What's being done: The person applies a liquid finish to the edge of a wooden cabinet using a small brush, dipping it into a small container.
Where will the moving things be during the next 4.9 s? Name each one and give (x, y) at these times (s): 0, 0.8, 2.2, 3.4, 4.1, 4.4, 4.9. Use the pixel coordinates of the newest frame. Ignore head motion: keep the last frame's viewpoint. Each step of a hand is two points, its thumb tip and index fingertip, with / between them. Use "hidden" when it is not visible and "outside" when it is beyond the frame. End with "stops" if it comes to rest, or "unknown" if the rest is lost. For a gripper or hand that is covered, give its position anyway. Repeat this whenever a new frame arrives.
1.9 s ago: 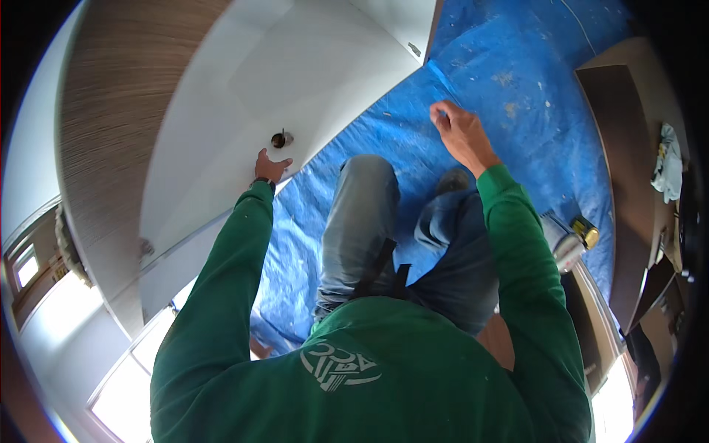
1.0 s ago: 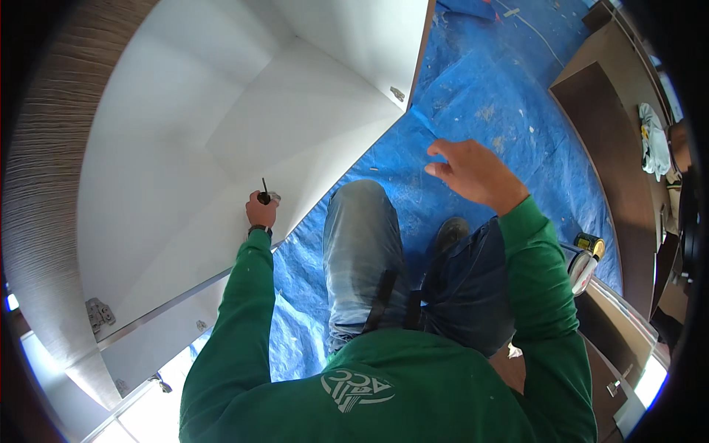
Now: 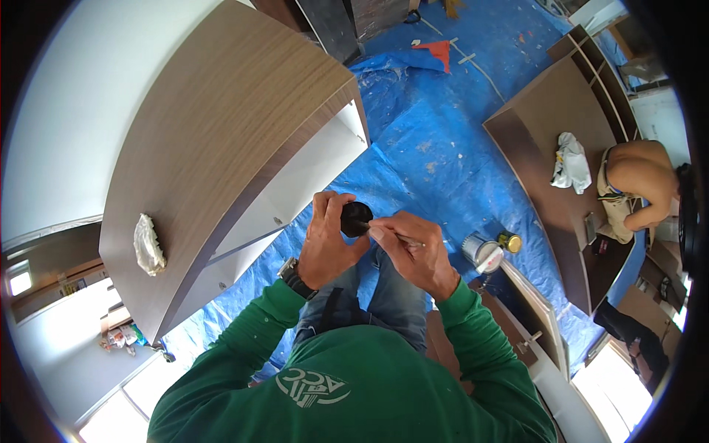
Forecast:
small cut metal can of dark finish: (356, 219) (441, 159) outside outside (193, 29) (195, 24) (199, 23)
thin paintbrush: (397, 235) (583, 202) outside outside outside (296, 3) (284, 6)
left hand: (363, 233)/(353, 197) (468, 196)/(464, 108) outside outside (209, 18)/(197, 26) stops
right hand: (377, 233)/(376, 225) (592, 203)/(594, 197) outside outside outside (286, 4)/(282, 7) (269, 13)/(268, 16)

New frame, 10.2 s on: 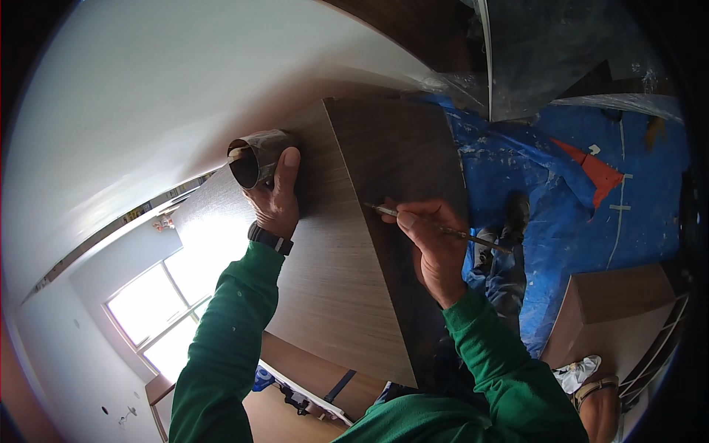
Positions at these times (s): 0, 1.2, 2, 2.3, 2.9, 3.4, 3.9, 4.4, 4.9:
thin paintbrush: (438, 227) (439, 228) (442, 216) (438, 158) (427, 120) (424, 139) (405, 121) (412, 129) (452, 153)
left hand: (292, 151)/(264, 136) (290, 151)/(263, 136) (294, 153)/(265, 136) (297, 157)/(269, 138) (302, 160)/(269, 139) (298, 161)/(266, 141) (297, 164)/(265, 143) (298, 164)/(264, 143) (300, 148)/(273, 136)
right hand: (405, 218)/(402, 210) (406, 221)/(403, 211) (413, 206)/(408, 196) (395, 149)/(392, 136) (380, 107)/(377, 96) (377, 118)/(380, 103) (346, 102)/(365, 83) (365, 105)/(378, 91) (452, 182)/(450, 176)

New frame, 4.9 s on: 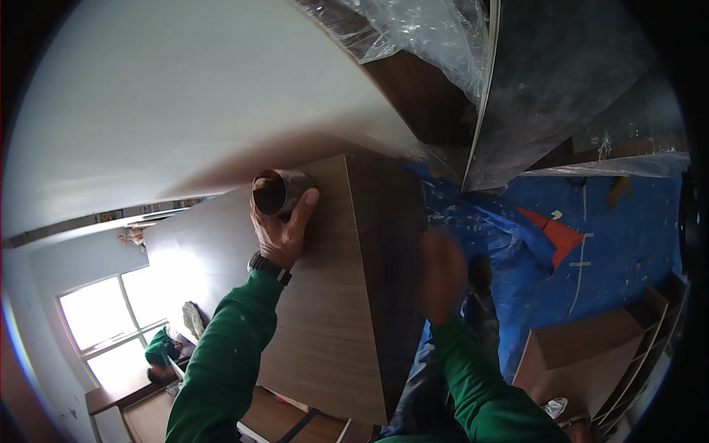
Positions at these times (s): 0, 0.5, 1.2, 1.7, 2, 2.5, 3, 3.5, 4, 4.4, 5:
small cut metal can of dark finish: (278, 192) (275, 202) (258, 190) (255, 189) (254, 189) (256, 187) (251, 187) (260, 186) stops
thin paintbrush: (434, 216) (466, 240) (397, 165) (383, 139) (377, 132) (381, 132) (385, 136) (392, 139) (406, 147) (407, 143) (406, 138)
left hand: (310, 194)/(286, 178) (309, 201)/(288, 192) (280, 189)/(260, 178) (272, 187)/(255, 176) (273, 186)/(250, 175) (282, 184)/(244, 169) (273, 187)/(240, 180) (282, 182)/(256, 171) (279, 183)/(246, 175) (284, 181)/(258, 179) (290, 180)/(244, 169)
right hand: (430, 241)/(428, 236) (427, 226)/(420, 216) (365, 165)/(358, 145) (345, 154)/(331, 137) (337, 150)/(325, 134) (342, 151)/(329, 133) (350, 153)/(338, 138) (356, 155)/(348, 140) (380, 144)/(361, 134) (368, 149)/(363, 145) (364, 148)/(359, 146)

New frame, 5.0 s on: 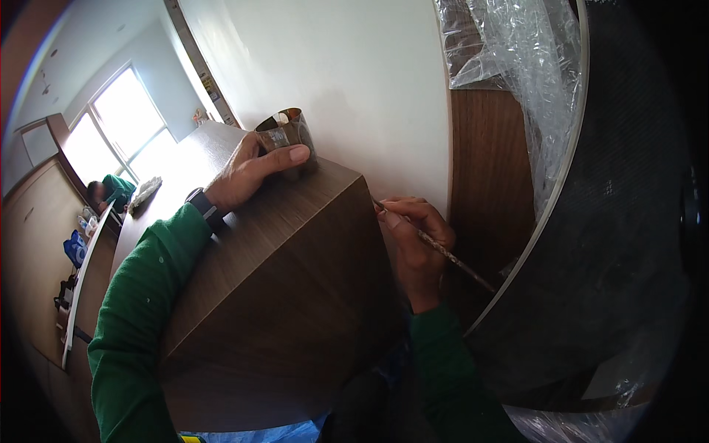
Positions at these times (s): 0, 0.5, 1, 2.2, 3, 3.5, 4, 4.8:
left hand: (306, 152)/(296, 129) (304, 153)/(293, 124) (300, 152)/(291, 128) (307, 149)/(300, 147) (301, 149)/(292, 142) (305, 149)/(296, 143) (305, 148)/(296, 142) (306, 147)/(300, 148)

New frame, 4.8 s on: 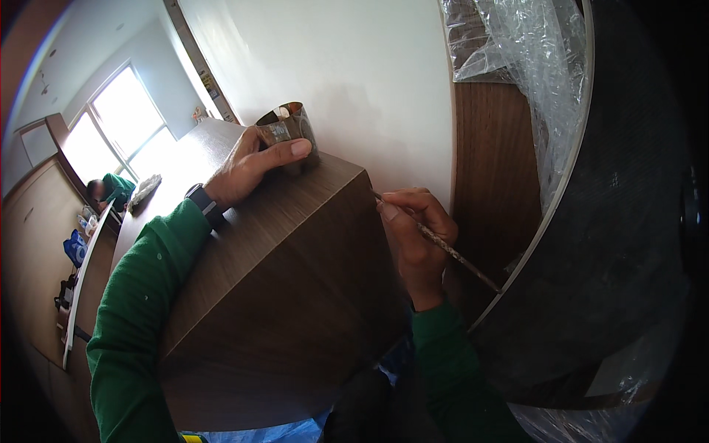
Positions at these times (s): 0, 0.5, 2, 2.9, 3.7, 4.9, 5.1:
left hand: (307, 141)/(301, 143) (296, 145)/(280, 126) (300, 143)/(285, 135) (302, 143)/(288, 135) (304, 146)/(292, 122) (309, 142)/(304, 144) (305, 141)/(299, 142)

